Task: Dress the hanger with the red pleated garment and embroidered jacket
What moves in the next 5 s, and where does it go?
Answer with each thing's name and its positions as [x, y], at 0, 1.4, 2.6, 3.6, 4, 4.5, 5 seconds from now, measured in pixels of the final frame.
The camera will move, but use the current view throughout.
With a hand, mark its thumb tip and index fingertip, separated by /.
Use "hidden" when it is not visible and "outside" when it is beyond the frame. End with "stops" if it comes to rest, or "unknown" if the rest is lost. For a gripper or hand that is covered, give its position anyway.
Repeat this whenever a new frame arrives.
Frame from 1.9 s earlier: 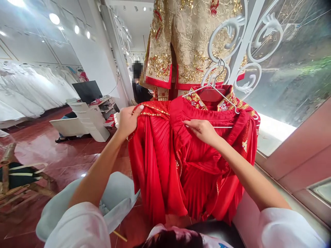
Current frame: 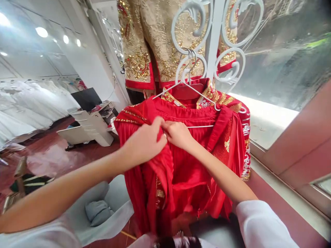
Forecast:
red pleated skirt with gold embroidery: [178, 162] [166, 155] [172, 152] [178, 155] [176, 146] [181, 143] [184, 140]
left hand: [160, 132]/[160, 120] [210, 124]/[213, 129] [204, 152]/[202, 147] [184, 162]/[188, 154] [164, 155]/[158, 151] [162, 171]/[164, 169] [170, 188]/[173, 186]
right hand: [164, 130]/[159, 127] [207, 139]/[203, 129] [214, 151]/[212, 143] [228, 158]/[231, 153] [195, 175]/[195, 177] [165, 186]/[165, 185] [171, 185]/[171, 188]

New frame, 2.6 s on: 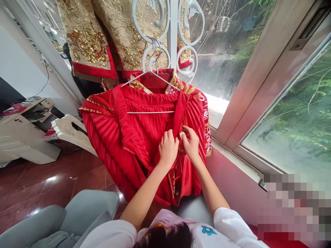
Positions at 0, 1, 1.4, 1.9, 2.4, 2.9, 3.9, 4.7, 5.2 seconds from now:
red pleated skirt with gold embroidery: [147, 141] [153, 144] [150, 135] [154, 132] [157, 130] [158, 131] [155, 136] [147, 136] [152, 134]
left hand: [176, 136]/[174, 132] [160, 148]/[162, 141] [140, 145]/[132, 142] [139, 163]/[141, 161] [149, 177]/[152, 175] [142, 185]/[143, 188] [141, 174]/[141, 175] [118, 141]/[122, 136] [116, 153]/[116, 148]
right hand: [183, 132]/[181, 127] [194, 137]/[195, 133] [171, 157]/[171, 159] [144, 175]/[143, 175] [150, 174]/[150, 176] [144, 183]/[148, 183] [143, 158]/[144, 167] [158, 143]/[159, 148] [159, 161]/[165, 167]

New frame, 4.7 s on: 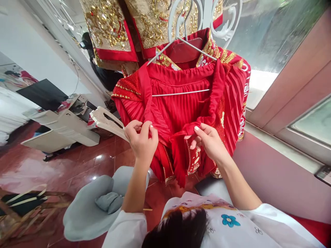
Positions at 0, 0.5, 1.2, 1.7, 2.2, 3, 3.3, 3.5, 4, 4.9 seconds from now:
left hand: [150, 127]/[152, 121] [149, 137]/[148, 133] [179, 143]/[178, 142] [181, 144]/[180, 143] [172, 132]/[171, 135] [168, 123]/[173, 131] [173, 123]/[172, 131] [174, 124]/[173, 127] [175, 132]/[176, 127] unknown
right hand: [192, 127]/[191, 132] [188, 146]/[195, 152] [185, 137]/[186, 145] [176, 133]/[183, 145] [181, 129]/[182, 133] [173, 127]/[175, 132] [176, 131]/[178, 138] [175, 130]/[182, 140] [179, 126]/[186, 137] [185, 123]/[198, 135]

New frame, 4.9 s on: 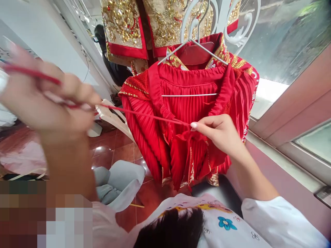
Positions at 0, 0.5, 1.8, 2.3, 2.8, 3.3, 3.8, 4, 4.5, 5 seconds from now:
red pleated skirt with gold embroidery: [186, 124] [187, 124] [186, 121] [186, 122] [186, 117] [186, 120] [186, 122] [185, 122] [189, 125] [186, 125]
right hand: [188, 125]/[199, 138] [237, 99]/[236, 107] [187, 126]/[183, 118] [181, 127]/[181, 126] [189, 130]/[188, 135] [184, 130]/[187, 137] [200, 123]/[198, 116] [203, 120]/[201, 122] unknown

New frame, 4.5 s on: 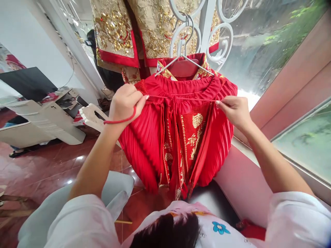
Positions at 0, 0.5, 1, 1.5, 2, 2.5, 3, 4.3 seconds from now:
red pleated skirt with gold embroidery: [178, 131] [176, 131] [175, 133] [178, 131] [177, 132] [180, 134] [183, 132] [179, 138]
left hand: [146, 95]/[141, 104] [161, 78]/[161, 99] [165, 77]/[158, 98] [149, 70]/[143, 94] [163, 97]/[161, 102] [162, 91]/[162, 97] outside/[171, 242] [149, 97]/[149, 99]

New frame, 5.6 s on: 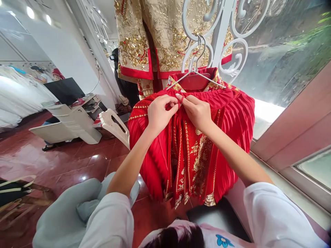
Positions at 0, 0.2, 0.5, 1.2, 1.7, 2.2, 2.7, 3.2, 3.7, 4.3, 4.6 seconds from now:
red pleated skirt with gold embroidery: [189, 141] [190, 143] [191, 144] [191, 148] [190, 149] [188, 148] [186, 148] [186, 150] [182, 146] [184, 148] [184, 149]
left hand: [177, 105]/[177, 106] [177, 107]/[177, 108] [177, 106]/[178, 107] [177, 103]/[176, 105] [181, 103]/[179, 102] [178, 105]/[178, 105] [180, 105]/[177, 106] [178, 106]/[174, 108] [178, 107]/[175, 109] [174, 104]/[169, 100] [173, 107]/[167, 100]
right hand: [182, 102]/[176, 100] [181, 101]/[179, 105] [182, 101]/[179, 106] [188, 97]/[183, 96] [188, 101]/[190, 107] [189, 95]/[186, 99] [196, 100]/[193, 103] [196, 95]/[195, 93] [213, 98]/[209, 97] [221, 109]/[214, 103] [222, 106]/[214, 111]

